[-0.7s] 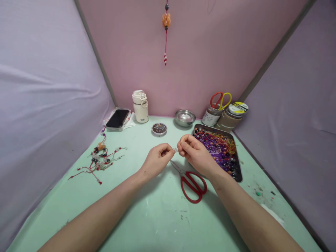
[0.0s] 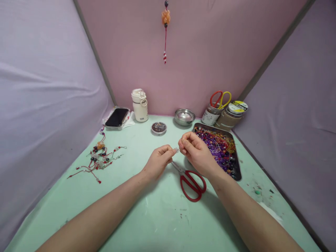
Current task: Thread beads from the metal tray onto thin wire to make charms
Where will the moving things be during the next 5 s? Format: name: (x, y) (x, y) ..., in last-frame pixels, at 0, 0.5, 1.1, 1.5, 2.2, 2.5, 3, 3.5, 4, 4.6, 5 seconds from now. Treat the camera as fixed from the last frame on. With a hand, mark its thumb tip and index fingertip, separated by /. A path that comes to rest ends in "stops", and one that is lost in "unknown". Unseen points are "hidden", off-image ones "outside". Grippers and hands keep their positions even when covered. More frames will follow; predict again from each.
small clear bead charm on thin wire: (176, 150) (176, 151) (171, 148) (168, 147) (170, 148) (167, 145) (168, 146) (169, 146) (171, 149) (174, 151) (175, 154)
left hand: (177, 150)/(169, 157) (177, 153)/(169, 161) (171, 150)/(165, 159) (169, 148)/(164, 159) (171, 150)/(166, 160) (169, 146)/(164, 156) (169, 147)/(164, 157) (169, 148)/(164, 158) (171, 151)/(166, 160) (174, 155)/(169, 163) (177, 156)/(170, 164)
right hand: (182, 139)/(185, 143) (181, 139)/(184, 144) (186, 133)/(179, 137) (180, 138)/(180, 142) (179, 142)/(180, 144) (178, 149)/(177, 152) (177, 151)/(176, 153) (177, 152)/(176, 154) (177, 150)/(177, 153) (176, 152)/(175, 148) (178, 152)/(177, 151)

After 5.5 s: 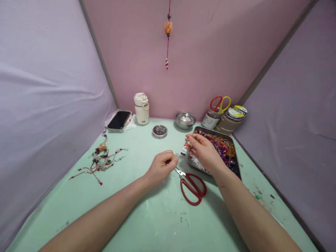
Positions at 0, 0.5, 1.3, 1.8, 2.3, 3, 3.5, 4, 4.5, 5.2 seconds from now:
small clear bead charm on thin wire: (176, 156) (176, 154) (173, 150) (176, 156) (176, 152) (171, 148) stops
left hand: (177, 159)/(170, 167) (176, 156)/(169, 164) (172, 154)/(164, 159) (175, 159)/(166, 164) (170, 149)/(169, 154) (166, 140)/(165, 145) (167, 140)/(164, 133) (165, 138)/(163, 139) (161, 145)/(164, 146) (160, 149)/(163, 152)
right hand: (187, 137)/(186, 139) (179, 149)/(182, 152) (182, 143)/(185, 146) (180, 159)/(178, 163) (179, 152)/(181, 158) (173, 150)/(174, 155) stops

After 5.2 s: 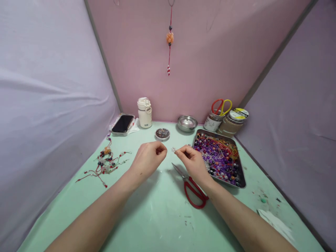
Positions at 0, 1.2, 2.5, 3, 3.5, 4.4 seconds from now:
small clear bead charm on thin wire: (173, 150) (172, 151) (171, 154) (173, 152) (175, 152) (177, 155)
left hand: (164, 151)/(167, 154) (166, 149)/(168, 152) (170, 150)/(170, 153) (175, 149)/(171, 150) (177, 150)/(174, 150) (179, 156)/(179, 153)
right hand: (176, 151)/(178, 157) (176, 154)/(177, 160) (175, 156)/(173, 161) (176, 153)/(175, 156) (179, 150)/(178, 151) (188, 143)/(188, 146)

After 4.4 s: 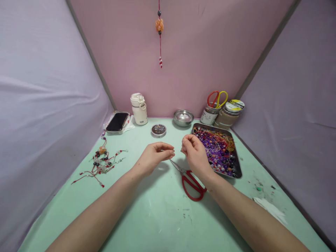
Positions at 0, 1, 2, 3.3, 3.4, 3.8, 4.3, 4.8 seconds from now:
small clear bead charm on thin wire: (173, 151) (173, 148) (169, 145) (172, 146) stops
left hand: (175, 151)/(174, 149) (173, 147)/(171, 148) (167, 142)/(166, 143) (171, 147)/(168, 143) (171, 147)/(168, 143) (172, 147)/(168, 144) (174, 147)/(170, 143) (173, 147)/(172, 144)
right hand: (183, 138)/(184, 141) (177, 140)/(176, 144) (177, 145)/(176, 147) (178, 149)/(177, 152) stops

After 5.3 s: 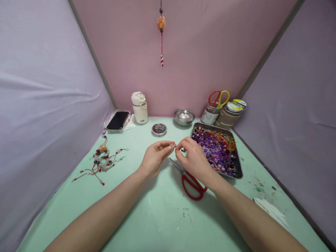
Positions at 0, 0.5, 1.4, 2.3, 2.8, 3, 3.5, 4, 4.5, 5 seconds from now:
left hand: (174, 146)/(173, 143) (174, 146)/(174, 144) (175, 147)/(174, 143) (175, 148)/(175, 145) (175, 148)/(175, 145) (175, 148)/(174, 145) (175, 145)/(176, 145) (172, 143)/(172, 146) (164, 140)/(165, 142) (167, 140)/(165, 143)
right hand: (179, 149)/(177, 153) (179, 149)/(178, 153) (179, 150)/(179, 154) (179, 150)/(178, 153) (177, 148)/(176, 150) (177, 148)/(176, 150) (176, 147)/(178, 150) (171, 152)/(174, 148) (175, 152)/(175, 151) (177, 147)/(179, 147)

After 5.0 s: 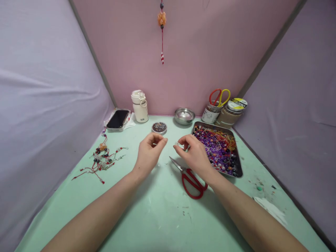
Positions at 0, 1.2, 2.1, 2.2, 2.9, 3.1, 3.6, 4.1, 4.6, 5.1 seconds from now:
small clear bead charm on thin wire: (176, 144) (173, 149) (172, 148) (172, 148) (171, 149) (171, 152) (176, 152) (172, 149) stops
left hand: (167, 138)/(165, 141) (172, 144)/(173, 147) (171, 143)/(169, 146) (171, 143)/(170, 146) (172, 143)/(172, 144) (173, 145)/(170, 141) (177, 154)/(178, 157) (174, 145)/(173, 146) (173, 145)/(169, 143) (171, 144)/(170, 144)
right hand: (177, 146)/(179, 146) (175, 142)/(174, 145) (176, 143)/(179, 149) (176, 144)/(178, 149) (180, 141)/(179, 146) (182, 141)/(180, 146) (177, 147)/(175, 150) (177, 146)/(178, 150) (176, 149)/(176, 152) (174, 150)/(175, 147)

